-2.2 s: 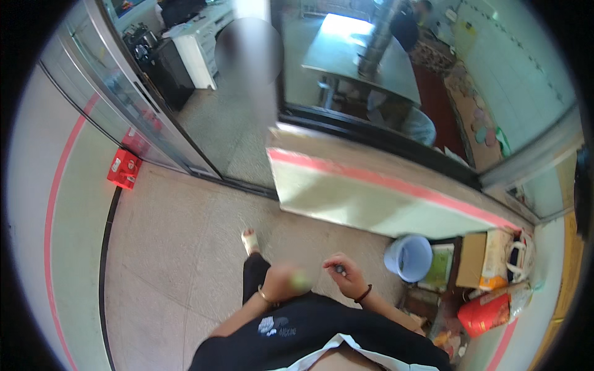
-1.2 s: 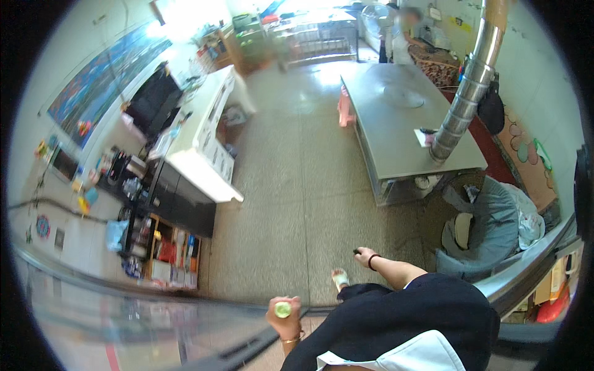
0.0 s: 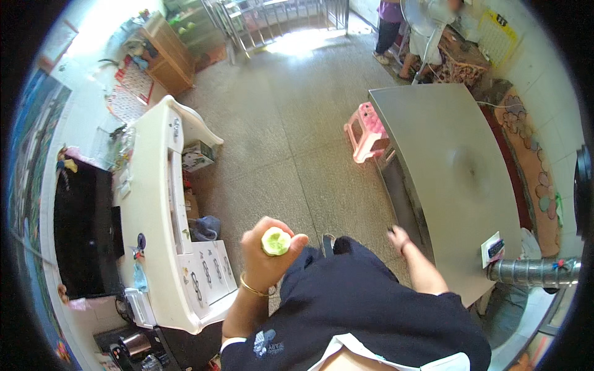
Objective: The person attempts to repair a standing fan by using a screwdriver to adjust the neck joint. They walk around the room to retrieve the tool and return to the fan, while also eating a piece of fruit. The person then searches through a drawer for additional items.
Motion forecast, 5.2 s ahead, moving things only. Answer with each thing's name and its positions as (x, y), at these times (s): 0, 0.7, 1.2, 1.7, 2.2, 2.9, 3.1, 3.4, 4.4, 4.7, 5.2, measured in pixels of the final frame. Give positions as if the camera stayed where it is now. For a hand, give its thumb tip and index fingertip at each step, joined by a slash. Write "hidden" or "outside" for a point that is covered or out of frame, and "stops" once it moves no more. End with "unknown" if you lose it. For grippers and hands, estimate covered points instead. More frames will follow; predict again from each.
peeled cucumber piece: (276, 241) (362, 31) outside stops
black-handled screwdriver: (390, 229) (364, 160) (376, 90) (404, 37) (431, 32) stops
white standing fan: (431, 30) (431, 30) (431, 30) (431, 30) (437, 16) stops
left hand: (308, 236)/(290, 235) (274, 1)/outside outside outside (454, 11)/(463, 16) (450, 12)/(462, 23) (449, 12)/(461, 23) stops
right hand: (388, 233)/(390, 232) (359, 160)/(361, 165) (372, 89)/(371, 94) (401, 36)/(402, 41) (428, 31)/(427, 34) (432, 30)/(427, 30) stops

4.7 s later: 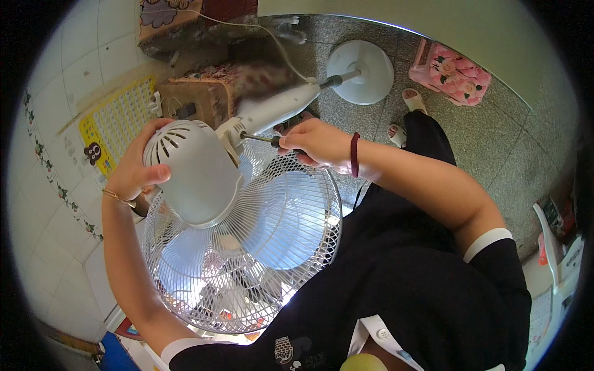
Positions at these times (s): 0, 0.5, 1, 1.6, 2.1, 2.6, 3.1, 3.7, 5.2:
black-handled screwdriver: (273, 141) (270, 142) (273, 143) (257, 137) (247, 133) (264, 137) (252, 134) (267, 141) (253, 142)
left hand: (169, 171)/(173, 124) (176, 176)/(176, 124) (171, 171)/(172, 121) (172, 167)/(173, 117) (176, 152)/(176, 116) (167, 149)/(174, 121) stops
right hand: (280, 143)/(282, 157) (279, 149)/(290, 151) (275, 151)/(284, 157) (258, 140)/(266, 151) (272, 139)/(272, 128) (266, 145)/(278, 144) (284, 138)/(266, 128) (264, 151)/(264, 138) (257, 146)/(261, 158)

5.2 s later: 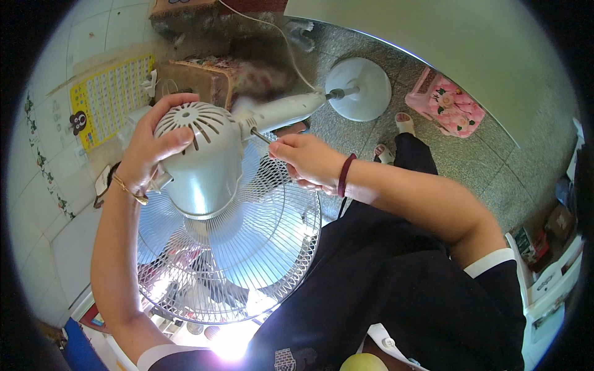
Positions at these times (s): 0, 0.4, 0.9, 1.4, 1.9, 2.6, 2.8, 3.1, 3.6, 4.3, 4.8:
black-handled screwdriver: (268, 141) (274, 145) (281, 152) (276, 141) (270, 131) (269, 128) (277, 136) (283, 138) (280, 144) (270, 144) (275, 152)
white standing fan: (221, 165) (228, 28) (244, 15) (253, 108) (343, 24) (318, 65) (277, 86) (170, 127) (144, 32) (179, 30) (211, 121)
left hand: (190, 133)/(196, 101) (213, 159)/(211, 104) (139, 153)/(163, 115) (219, 211)/(154, 158) (203, 179)/(159, 110) (200, 167)/(163, 105) (206, 174)/(166, 111) (210, 178)/(172, 106) (212, 179)/(171, 106) (206, 180)/(167, 113) (201, 198)/(168, 137)
right hand: (272, 147)/(273, 160) (276, 140)/(273, 157) (287, 166)/(291, 167) (294, 163)/(284, 141) (300, 144)/(293, 139) (294, 142)/(284, 125) (285, 148)/(298, 136) (277, 145)/(302, 153) (281, 150)/(301, 165) (268, 147)/(290, 165) (273, 157)/(297, 164)

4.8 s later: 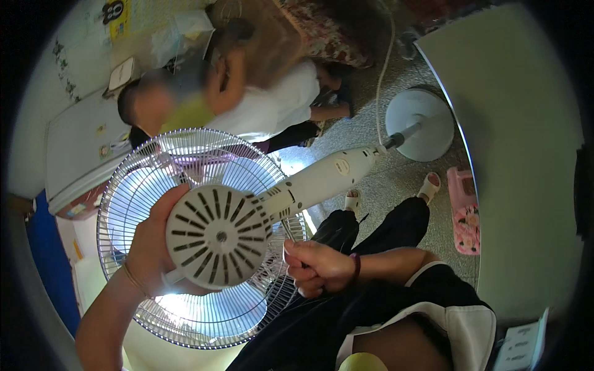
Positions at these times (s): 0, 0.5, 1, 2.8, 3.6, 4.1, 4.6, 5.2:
peeled cucumber piece: (363, 363) (363, 363) (363, 363) outside hidden hidden hidden hidden
black-handled screwdriver: (291, 238) (293, 241) (344, 341) hidden hidden hidden hidden hidden
white standing fan: (239, 223) (241, 223) outside outside hidden hidden hidden hidden
left hand: (213, 299)/(185, 195) (209, 294)/(180, 192) (212, 279)/(184, 176) outside unknown
right hand: (287, 243)/(301, 269) (292, 245)/(299, 268) (349, 336)/(341, 337) unknown

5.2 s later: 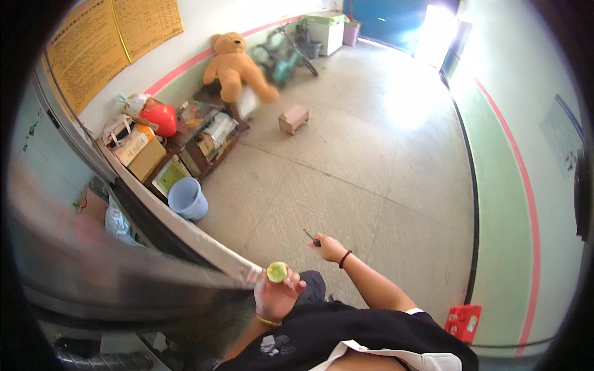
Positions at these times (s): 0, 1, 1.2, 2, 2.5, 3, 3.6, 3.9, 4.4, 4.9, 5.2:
peeled cucumber piece: (277, 272) hidden hidden (185, 104) (202, 112) (207, 107) (212, 107) (213, 106) (211, 106) stops
black-handled screwdriver: (314, 240) (314, 133) (296, 120) (254, 132) (244, 141) (237, 147) hidden hidden hidden hidden hidden
left hand: (263, 267)/(285, 267) (239, 32)/(240, 28) (227, 31)/(228, 29) (180, 105)/(187, 104) (200, 112)/(202, 113) (206, 106)/(206, 108) (214, 107)/(210, 107) (215, 106)/(211, 107) (212, 105)/(209, 106) stops
right hand: (309, 248)/(318, 247) (313, 136)/(319, 137) (294, 123)/(300, 124) (253, 132)/(257, 134) (243, 143)/(245, 145) (237, 150)/(238, 150) (231, 139)/(230, 140) (233, 135)/(232, 136) (229, 134)/(229, 135) (212, 110)/(211, 106) (211, 112)/(211, 108)

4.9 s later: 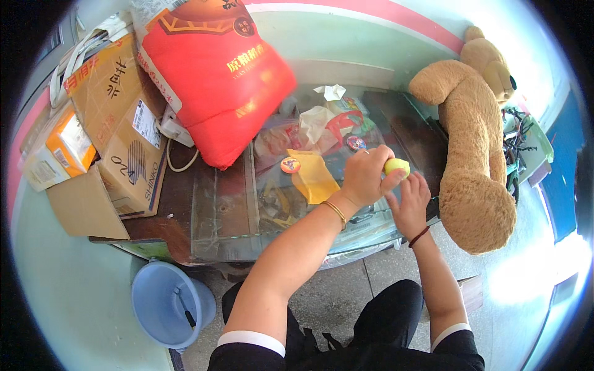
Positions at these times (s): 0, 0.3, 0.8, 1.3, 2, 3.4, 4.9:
peeled cucumber piece: (397, 168) (400, 176) (405, 201) outside outside outside (370, 331)
left hand: (405, 173)/(389, 162) (407, 182)/(395, 166) (404, 209)/(395, 194) outside/(379, 370) outside outside (345, 338)/(380, 327)
right hand: (392, 192)/(402, 177) (386, 194)/(394, 183) (391, 197)/(400, 192) (390, 196)/(396, 193) (387, 194)/(395, 189) stops

